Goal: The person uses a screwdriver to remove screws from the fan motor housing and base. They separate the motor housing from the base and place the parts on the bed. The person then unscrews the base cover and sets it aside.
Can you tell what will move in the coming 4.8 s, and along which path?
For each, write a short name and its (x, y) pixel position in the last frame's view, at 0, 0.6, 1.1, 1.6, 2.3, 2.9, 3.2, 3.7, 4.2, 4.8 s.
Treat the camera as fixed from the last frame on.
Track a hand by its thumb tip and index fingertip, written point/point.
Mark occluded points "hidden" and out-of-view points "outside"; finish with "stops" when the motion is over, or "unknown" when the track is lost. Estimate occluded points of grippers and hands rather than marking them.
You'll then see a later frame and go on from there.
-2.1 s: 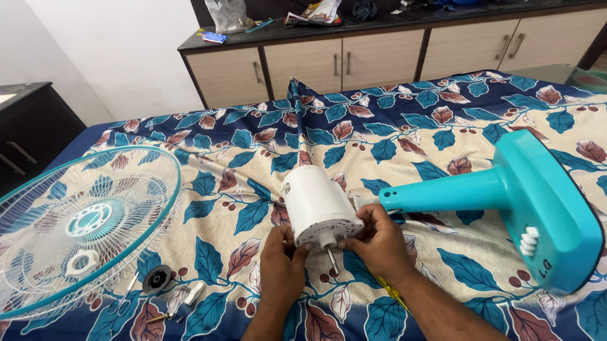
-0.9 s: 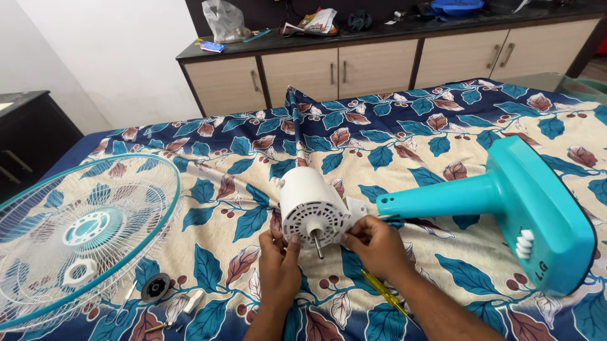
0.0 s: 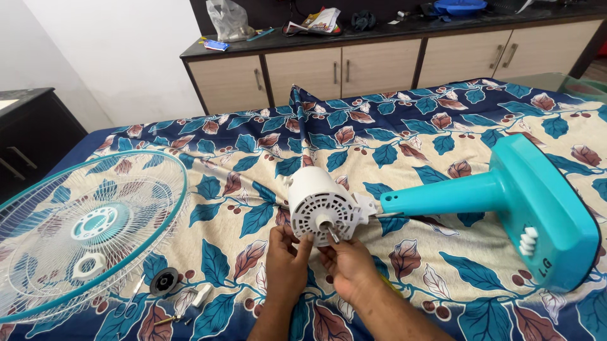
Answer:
white cylindrical fan motor housing: (316, 193) (313, 195) (309, 198) (310, 199) (308, 199) (309, 196) (308, 195) (308, 196) (306, 196) (302, 203)
round white perforated motor cover: (322, 219) (318, 221) (316, 225) (325, 224) (325, 222) (323, 222) (319, 220) (316, 223) (317, 222) (308, 235)
left hand: (311, 235)/(297, 235) (313, 241)/(293, 236) (310, 240)/(295, 240) (316, 241)/(301, 246) (314, 242)/(302, 243) (311, 242)/(298, 240) (311, 240)/(293, 233) (311, 236)/(296, 239) (310, 238)/(295, 239) (294, 238)/(277, 243)
right hand: (331, 233)/(330, 232) (327, 231)/(328, 229) (326, 231)/(326, 229) (325, 239)/(332, 228) (323, 239)/(333, 228) (346, 232)/(353, 224) (339, 230)/(341, 233) (329, 238)/(338, 242) (326, 238)/(337, 242) (314, 249)/(328, 246)

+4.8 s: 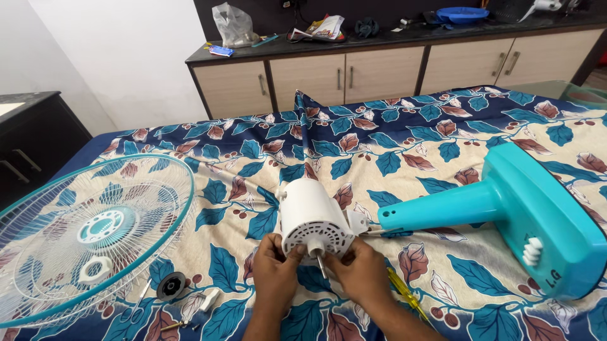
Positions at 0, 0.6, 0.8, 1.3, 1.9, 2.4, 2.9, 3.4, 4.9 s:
round white perforated motor cover: (317, 241) (321, 245) (316, 243) (316, 249) (315, 253) (327, 247) (327, 247) (328, 250) (322, 223)
left hand: (303, 243)/(286, 248) (313, 249)/(295, 237) (308, 247)/(296, 236) (303, 253)/(299, 242) (304, 259)/(301, 253) (313, 263)/(294, 257) (311, 261)/(295, 261) (308, 264)/(294, 260) (312, 240)/(296, 243)
right hand: (322, 255)/(337, 251) (320, 250)/(326, 219) (319, 248)/(320, 224) (329, 243)/(322, 235) (313, 259)/(321, 243) (333, 262)/(335, 230) (340, 254)/(353, 226) (340, 257)/(359, 232) (321, 233)/(328, 256)

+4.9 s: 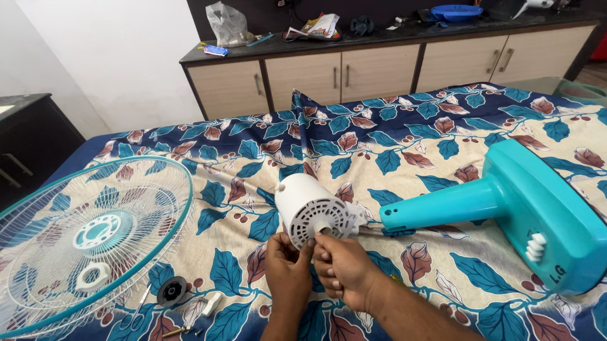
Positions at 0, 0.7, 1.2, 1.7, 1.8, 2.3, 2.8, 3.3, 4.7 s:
white cylindrical fan motor housing: (306, 199) (299, 204) (298, 206) (298, 202) (300, 202) (299, 201) (305, 199) (307, 208) (306, 220)
round white perforated motor cover: (322, 224) (321, 227) (322, 232) (318, 227) (321, 224) (317, 223) (325, 224) (331, 241) (339, 267)
left hand: (312, 241)/(295, 244) (307, 248)/(295, 255) (306, 250)/(294, 254) (303, 244)/(292, 249) (307, 245)/(296, 249) (308, 243)/(299, 247) (311, 245)/(301, 249) (315, 251)/(300, 247) (328, 270)/(318, 268)
right hand: (321, 234)/(329, 257) (325, 238)/(329, 262) (324, 265)/(351, 219) (326, 244)/(326, 236) (325, 243)/(326, 234) (323, 241)/(323, 232) (328, 243)/(329, 239) (338, 277)/(340, 245) (337, 294)/(363, 256)

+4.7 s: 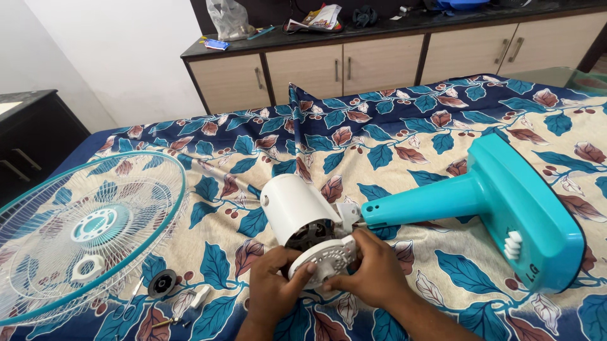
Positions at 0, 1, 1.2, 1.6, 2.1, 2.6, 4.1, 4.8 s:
round white perforated motor cover: (322, 262) (214, 225) (217, 226) (214, 233) (208, 234) stops
left hand: (313, 265)/(304, 263) (203, 242)/(214, 231) (224, 236)/(221, 230) (231, 236)/(199, 231) (192, 246)/(214, 232) (278, 262)/(279, 264) (293, 249)/(307, 260) (297, 243)/(306, 251)
right hand: (321, 288)/(350, 252) (352, 243)/(364, 249) (349, 250)/(363, 254) (346, 241)/(352, 246) (336, 275)/(274, 302) (339, 267)/(336, 269) (329, 259)/(339, 209) (333, 251)/(335, 204)

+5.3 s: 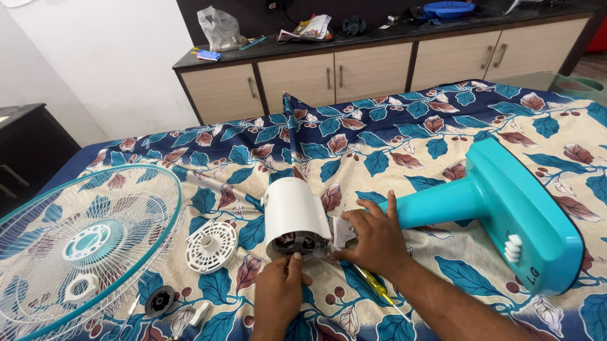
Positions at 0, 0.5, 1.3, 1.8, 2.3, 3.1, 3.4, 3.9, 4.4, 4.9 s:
teal fan base with stand: (506, 207) (501, 205) (500, 200) (504, 201) (502, 200) (503, 205) (516, 213) (520, 214) (523, 219) (506, 205)
left hand: (297, 255)/(302, 270) (257, 211)/(249, 195) (256, 198)/(257, 215) (256, 196)/(259, 210) (258, 198)/(259, 214) (251, 241)/(253, 254) (274, 256)/(257, 254) (290, 273)/(260, 258) (283, 266)/(269, 260) (270, 247)/(276, 234)
right hand: (331, 259)/(343, 215) (332, 253)/(340, 214) (335, 251)/(338, 208) (340, 246)/(337, 208) (344, 242)/(337, 209) (354, 226)/(360, 207) (380, 232)/(383, 209) (426, 234)/(408, 205) (383, 259)/(379, 236) (398, 239)/(369, 210)

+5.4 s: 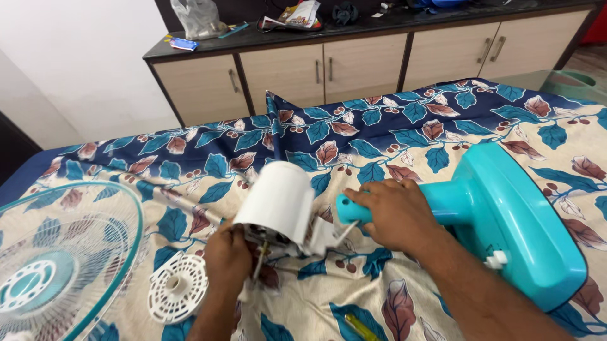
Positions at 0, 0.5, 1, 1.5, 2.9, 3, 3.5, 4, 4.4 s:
white cylindrical fan motor housing: (277, 207) (269, 189) (264, 233) stops
teal fan base with stand: (498, 214) (473, 214) (499, 275) stops
yellow screwdriver: (362, 329) (362, 329) (362, 329) (362, 329) (387, 331) (389, 330) (383, 328) outside outside
left hand: (238, 226)/(245, 220) (237, 226)/(230, 205) outside outside outside outside outside outside outside
right hand: (367, 232)/(344, 192) (358, 232)/(341, 199) (407, 336)/(392, 309) outside outside outside outside outside outside

